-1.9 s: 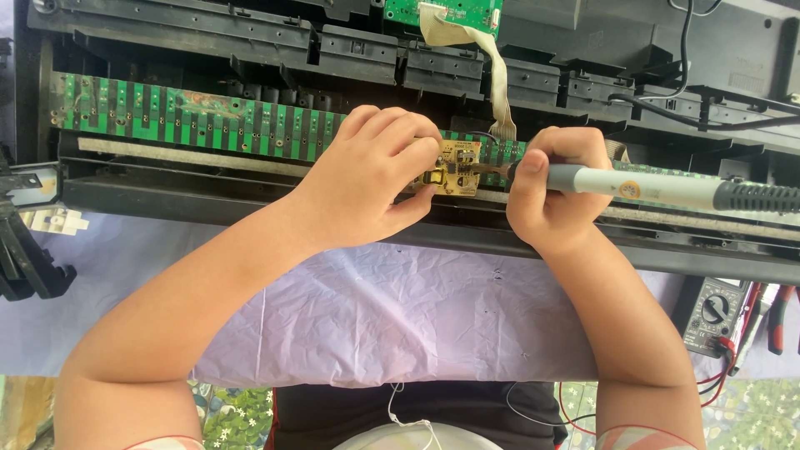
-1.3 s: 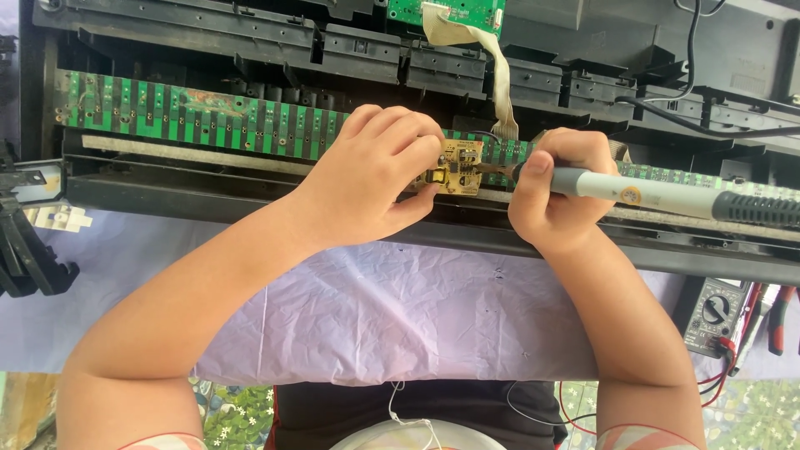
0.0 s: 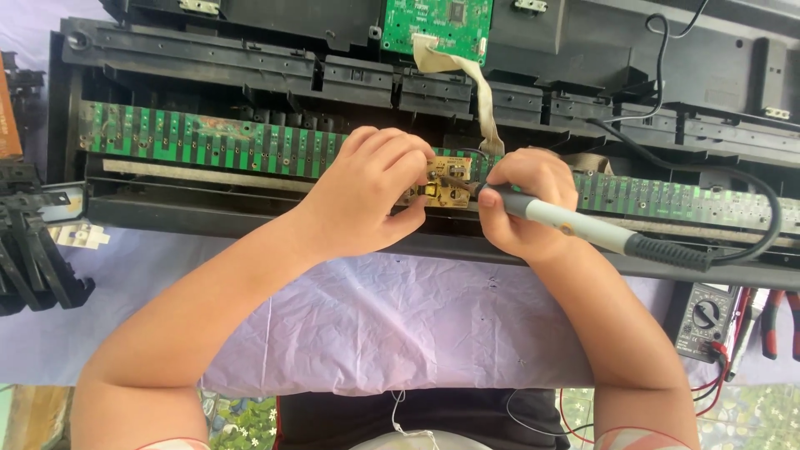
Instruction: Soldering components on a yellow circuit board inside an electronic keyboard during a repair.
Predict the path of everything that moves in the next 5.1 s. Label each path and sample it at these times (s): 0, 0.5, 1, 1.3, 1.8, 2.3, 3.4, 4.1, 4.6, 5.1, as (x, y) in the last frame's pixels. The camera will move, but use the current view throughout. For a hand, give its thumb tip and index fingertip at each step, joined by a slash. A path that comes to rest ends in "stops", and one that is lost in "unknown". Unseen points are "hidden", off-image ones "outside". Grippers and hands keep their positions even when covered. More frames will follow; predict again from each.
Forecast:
grey and white soldering iron: (569, 221) (569, 218) (570, 220) (572, 218) (573, 214) (572, 214) (569, 204) (555, 223) (546, 220) (563, 201)
left hand: (421, 198)/(418, 186) (421, 198)/(418, 186) (421, 197)/(417, 186) (420, 197)/(417, 185) (418, 198)/(421, 183) (414, 197)/(419, 183) (410, 195)/(417, 184) (404, 197)/(421, 164) stops
right hand: (483, 185)/(490, 180) (483, 183)/(491, 180) (483, 185)/(490, 180) (485, 183)/(493, 181) (480, 180)/(488, 174) (481, 179)/(489, 174) (476, 168)/(487, 164) (460, 189)/(470, 175) (458, 194)/(461, 178) (470, 180)/(473, 168)

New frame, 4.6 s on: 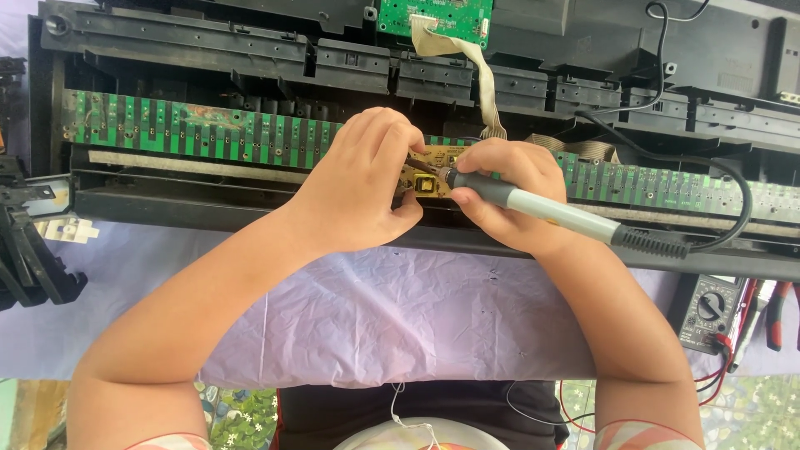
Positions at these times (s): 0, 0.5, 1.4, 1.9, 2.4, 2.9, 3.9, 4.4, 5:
grey and white soldering iron: (550, 212) (568, 192) (569, 186) (561, 185) (557, 188) (564, 185) (565, 184) (549, 187) (529, 187)
left hand: (400, 192)/(421, 153) (401, 192)/(425, 154) (402, 194)/(426, 151) (402, 195)/(427, 150) (403, 194)/(427, 152) (404, 194)/(427, 151) (402, 193)/(425, 155) (410, 223)/(406, 187) (296, 377)/(287, 356)
right hand: (458, 185)/(462, 168) (471, 170)/(474, 158) (472, 165)/(476, 156) (462, 168)/(471, 152) (460, 168)/(469, 154) (465, 168)/(472, 155) (467, 165)/(475, 152) (464, 170)/(477, 155) (462, 175)/(473, 158)

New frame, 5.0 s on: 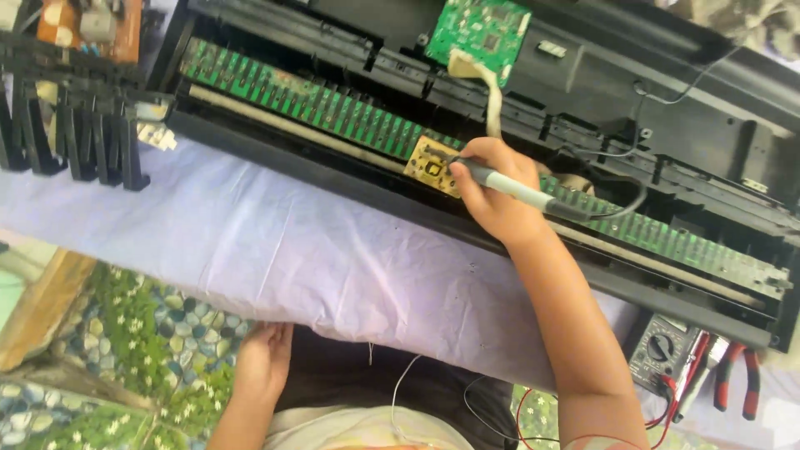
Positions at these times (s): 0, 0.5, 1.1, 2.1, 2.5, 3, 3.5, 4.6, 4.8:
black smartphone: hidden hidden hidden (295, 331) (268, 326) (259, 336) (263, 335) stops
left hand: (277, 327)/(274, 308) (307, 329)/(298, 299) (311, 306)/(301, 288) (292, 315)/(272, 296) (214, 308)/(272, 295) (206, 331)/(244, 317) (230, 315)/(254, 312) (219, 327)/(250, 311) (221, 326)/(250, 310)

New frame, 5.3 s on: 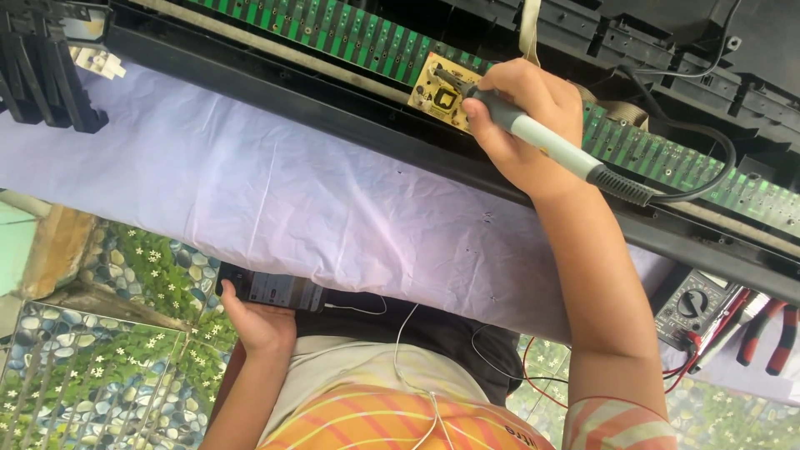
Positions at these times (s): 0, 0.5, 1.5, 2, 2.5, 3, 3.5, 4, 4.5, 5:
grey and white soldering iron: (540, 138) (539, 138) (570, 112) (571, 118) (567, 149) (560, 169) (556, 184) (609, 136) (596, 130) (591, 134)
small yellow circuit board: (450, 93) (450, 93) (450, 93) (450, 93) (459, 95) (458, 91) (473, 56) stops
right hand: (470, 98)/(489, 92) (466, 97)/(487, 92) (492, 76)/(505, 75) (493, 80)/(505, 75) (489, 113)/(497, 122) (483, 120)/(491, 121) (487, 125)/(495, 128) (545, 72)/(539, 86) (533, 74)/(534, 86) (527, 75)/(530, 85)

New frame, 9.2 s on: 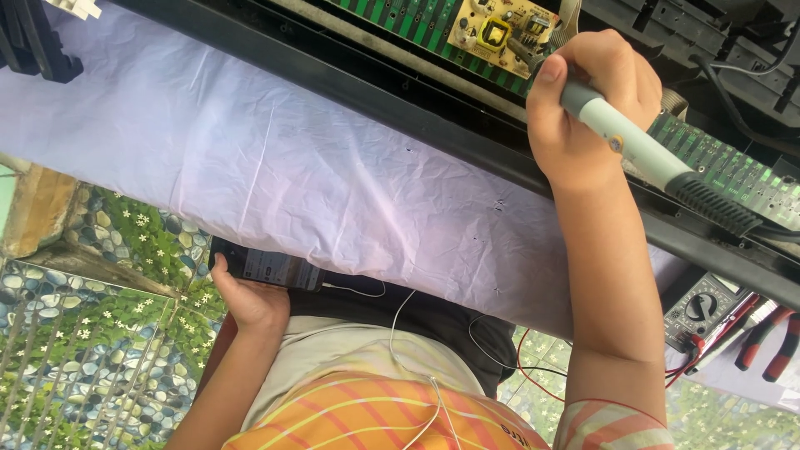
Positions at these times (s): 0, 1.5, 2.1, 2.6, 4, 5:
grey and white soldering iron: (626, 138) (625, 140) (606, 142) (594, 134) (586, 135) (595, 132)
black smartphone: (266, 266) (274, 258) (291, 253) (290, 252) hidden (312, 258)
left hand: (220, 255)/(240, 230) (220, 247)/(263, 218) (238, 238)/(273, 211) (240, 227)/(265, 203) (260, 203)/(284, 185) (253, 223)/(285, 220)
right hand: (558, 56)/(563, 67) (557, 61)/(561, 69) (560, 63)/(555, 74) (558, 59)/(560, 76) (549, 58)/(549, 76) (553, 52)/(545, 72)

